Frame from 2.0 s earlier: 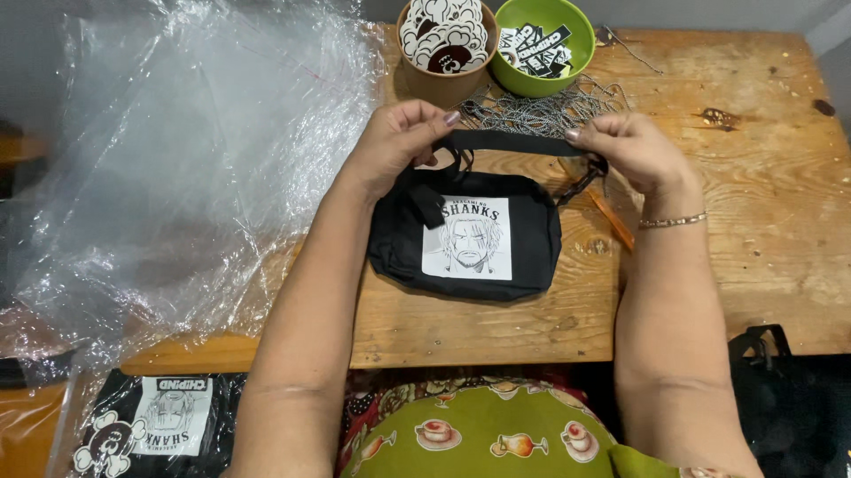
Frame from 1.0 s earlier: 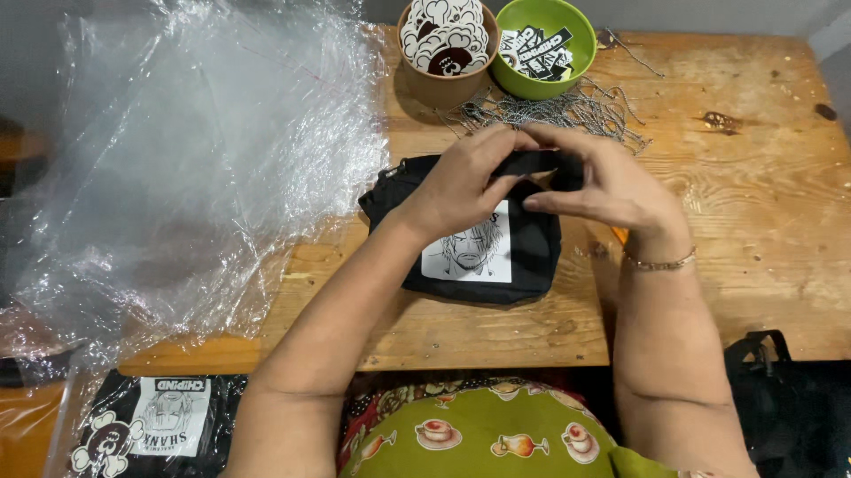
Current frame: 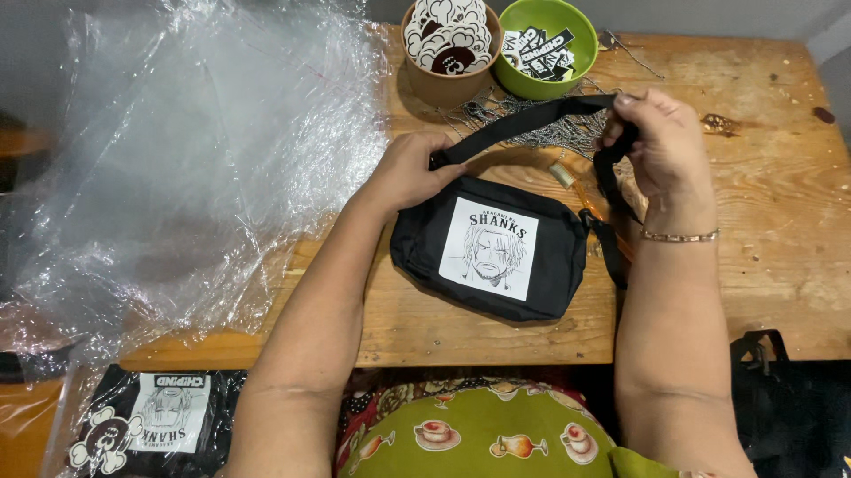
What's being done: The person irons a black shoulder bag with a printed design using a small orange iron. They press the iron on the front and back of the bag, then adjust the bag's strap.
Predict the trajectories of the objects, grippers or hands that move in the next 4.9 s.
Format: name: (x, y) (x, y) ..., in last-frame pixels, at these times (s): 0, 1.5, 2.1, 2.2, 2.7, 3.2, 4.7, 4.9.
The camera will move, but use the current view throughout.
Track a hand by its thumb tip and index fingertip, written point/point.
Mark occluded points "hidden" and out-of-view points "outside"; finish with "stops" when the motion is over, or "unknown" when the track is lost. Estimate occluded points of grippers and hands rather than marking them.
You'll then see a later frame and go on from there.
black shoulder bag with Shanks print: (488, 248) (493, 249) (491, 243) (490, 243) (487, 247) (479, 245) (468, 238) (468, 236)
left hand: (465, 168)/(464, 161) (509, 237)/(478, 192) (497, 221)/(478, 185) (494, 220)/(480, 181) (502, 215)/(490, 190) (486, 212)/(466, 182) (483, 197)/(480, 171) (485, 198)/(479, 184)
right hand: (615, 103)/(621, 115) (499, 163)/(495, 161) (508, 170)/(505, 165) (510, 179)/(506, 171) (511, 191)/(511, 185) (497, 210)/(491, 185) (495, 192)/(488, 169) (575, 178)/(562, 153)

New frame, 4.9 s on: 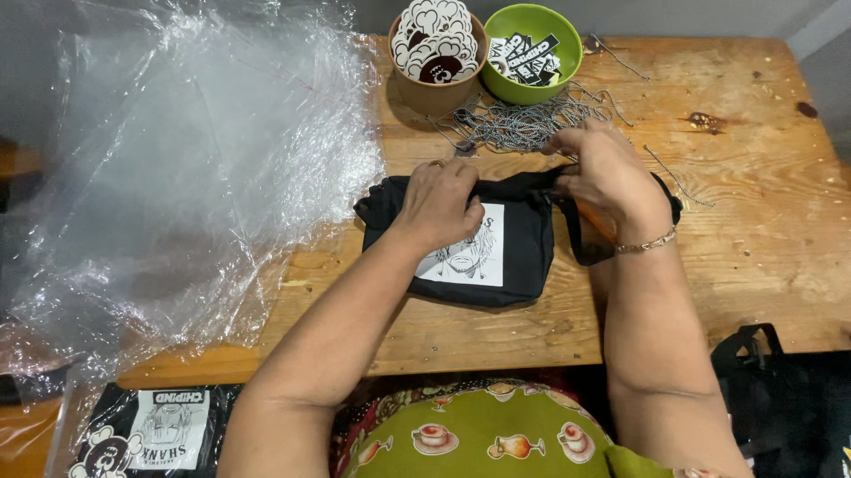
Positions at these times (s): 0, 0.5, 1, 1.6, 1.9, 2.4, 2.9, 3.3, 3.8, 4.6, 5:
left hand: (477, 203)/(470, 190) (484, 198)/(472, 190) (480, 199)/(490, 181) (463, 207)/(524, 179) (464, 206)/(523, 180) (468, 146)/(475, 143) (489, 158)/(480, 139) (499, 176)/(501, 151) (459, 129)/(474, 110) (484, 176)/(488, 143) (479, 172)/(482, 162)
right hand: (565, 181)/(551, 156) (563, 179)/(570, 163) (659, 139)/(651, 119) (623, 123)/(620, 82) (630, 105)/(643, 74) (502, 141)/(495, 98) (487, 172)/(478, 96) (489, 170)/(464, 119) (509, 167)/(510, 152) (484, 170)/(481, 156) (526, 195)/(526, 175)

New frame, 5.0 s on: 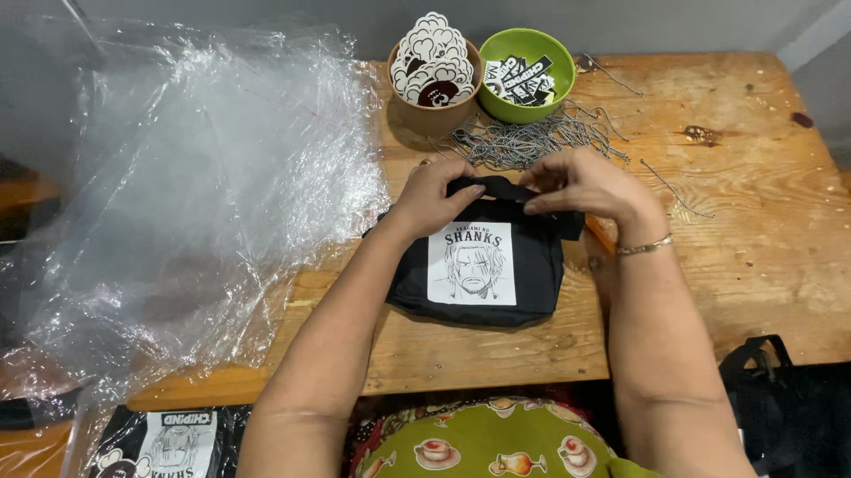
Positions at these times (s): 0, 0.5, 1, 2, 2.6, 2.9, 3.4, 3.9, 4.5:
left hand: (478, 191)/(481, 181) (483, 185)/(482, 187) (489, 202)/(488, 185) (473, 184)/(479, 174) (466, 183)/(483, 177) (478, 203)/(478, 179) (469, 204)/(475, 171) (475, 197)/(477, 167) (471, 192)/(466, 171)
right hand: (524, 212)/(523, 193) (609, 165)/(598, 152) (472, 185)/(467, 174) (535, 213)/(527, 203) (502, 210)/(498, 193) (496, 201)/(498, 189) (497, 200)/(500, 186) (486, 184)/(480, 160) (479, 172)/(467, 157)

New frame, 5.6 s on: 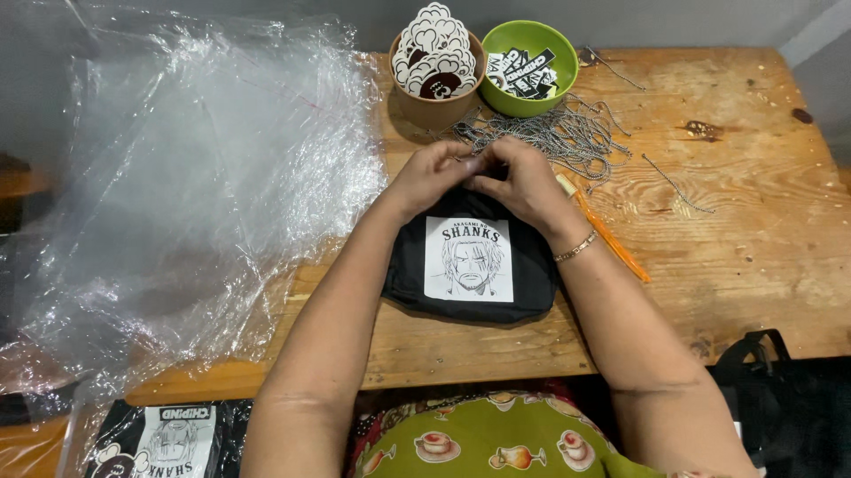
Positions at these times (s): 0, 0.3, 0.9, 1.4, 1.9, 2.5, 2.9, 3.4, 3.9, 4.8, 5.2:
left hand: (471, 166)/(472, 150) (465, 181)/(473, 152) (487, 233)/(472, 209) (485, 208)/(480, 205) (483, 225)/(468, 204) (508, 268)/(476, 205) (492, 207)/(490, 214) (495, 215)/(491, 204) (492, 214)/(481, 200) (473, 245)/(454, 214) (469, 239)/(440, 212)
right hand: (471, 186)/(475, 169) (481, 201)/(479, 179) (496, 190)/(497, 173) (486, 199)/(488, 183) (493, 192)/(495, 174) (502, 191)/(499, 159) (502, 194)/(497, 172) (489, 214)/(486, 215) (503, 244)/(494, 204) (478, 219)/(482, 208) (473, 212)/(480, 202)

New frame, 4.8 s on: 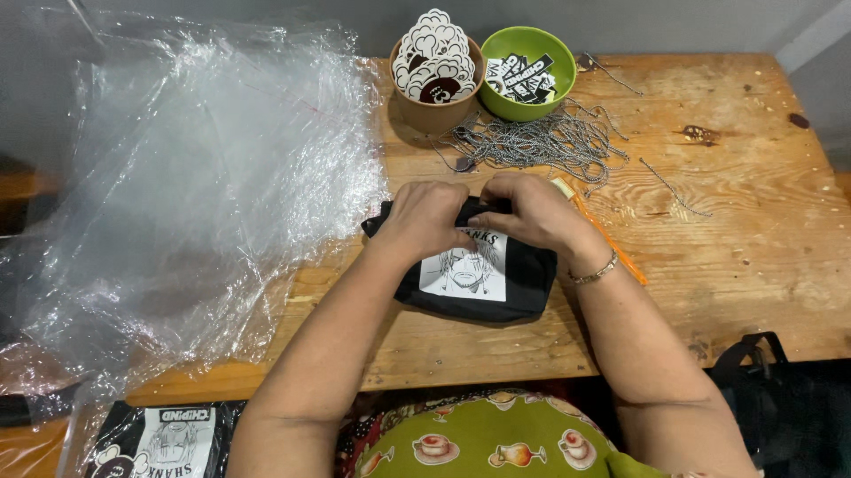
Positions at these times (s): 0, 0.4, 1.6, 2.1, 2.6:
left hand: (472, 248)/(454, 217) (469, 241)/(440, 214) (451, 214)/(444, 196) (455, 198)/(448, 189) (459, 201)/(456, 191)
right hand: (477, 222)/(482, 210) (473, 215)/(480, 205) (464, 211)/(473, 205) (462, 203)/(456, 179) (452, 211)/(478, 222)

